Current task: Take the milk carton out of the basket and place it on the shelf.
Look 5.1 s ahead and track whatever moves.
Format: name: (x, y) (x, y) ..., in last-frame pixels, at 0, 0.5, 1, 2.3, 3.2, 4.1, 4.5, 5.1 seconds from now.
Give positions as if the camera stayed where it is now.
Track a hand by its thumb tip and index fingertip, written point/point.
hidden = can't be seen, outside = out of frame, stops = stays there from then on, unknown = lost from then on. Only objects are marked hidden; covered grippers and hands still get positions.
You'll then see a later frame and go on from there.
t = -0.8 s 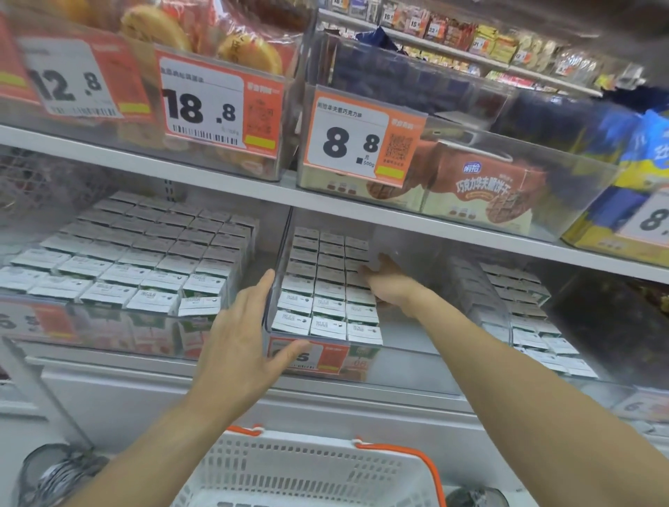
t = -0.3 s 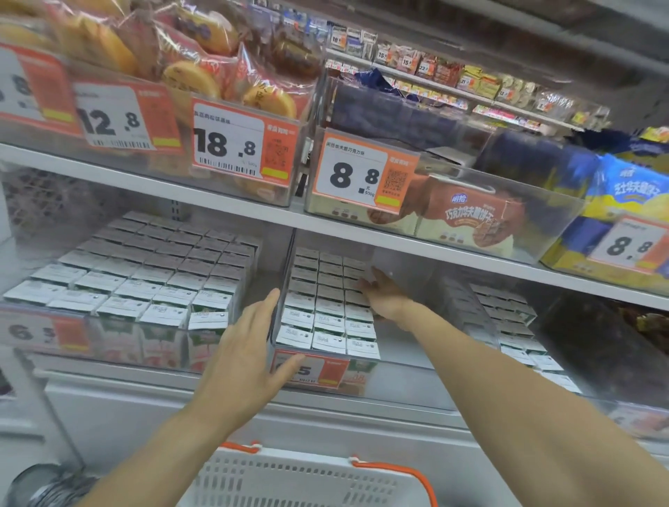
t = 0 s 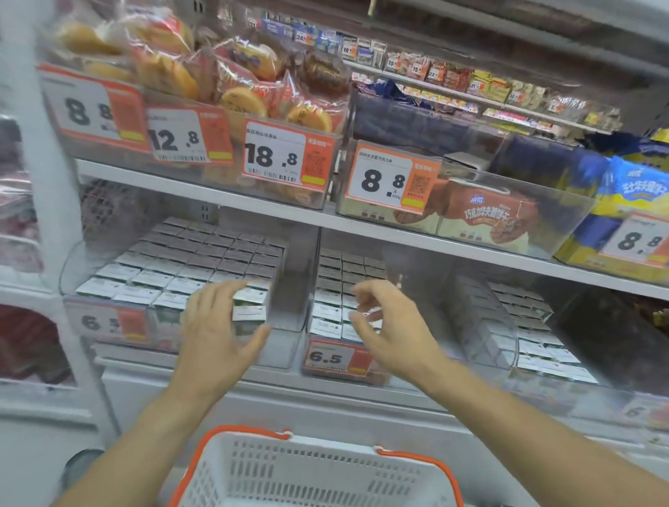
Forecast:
left hand: (268, 324)/(248, 288) (216, 340)/(197, 308) (216, 329)/(195, 300) (227, 338)/(210, 310) (229, 335)/(210, 309) (517, 370)/(497, 321) (551, 375)/(515, 306) (550, 376)/(519, 307)
right hand: (353, 312)/(351, 294) (254, 306)/(259, 273) (241, 294)/(282, 264) (267, 247)/(284, 237) (262, 248)/(280, 233) (569, 327)/(574, 326) (552, 352)/(553, 340) (541, 333)/(537, 320)

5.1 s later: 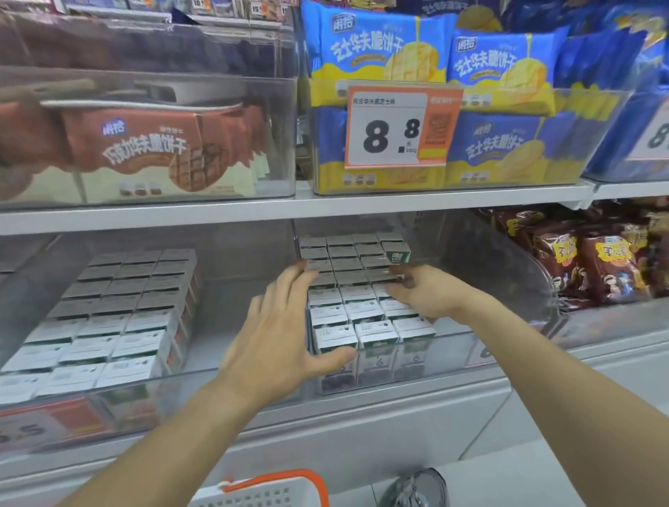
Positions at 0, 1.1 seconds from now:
right hand: (385, 284)/(390, 266) (384, 244)/(394, 228)

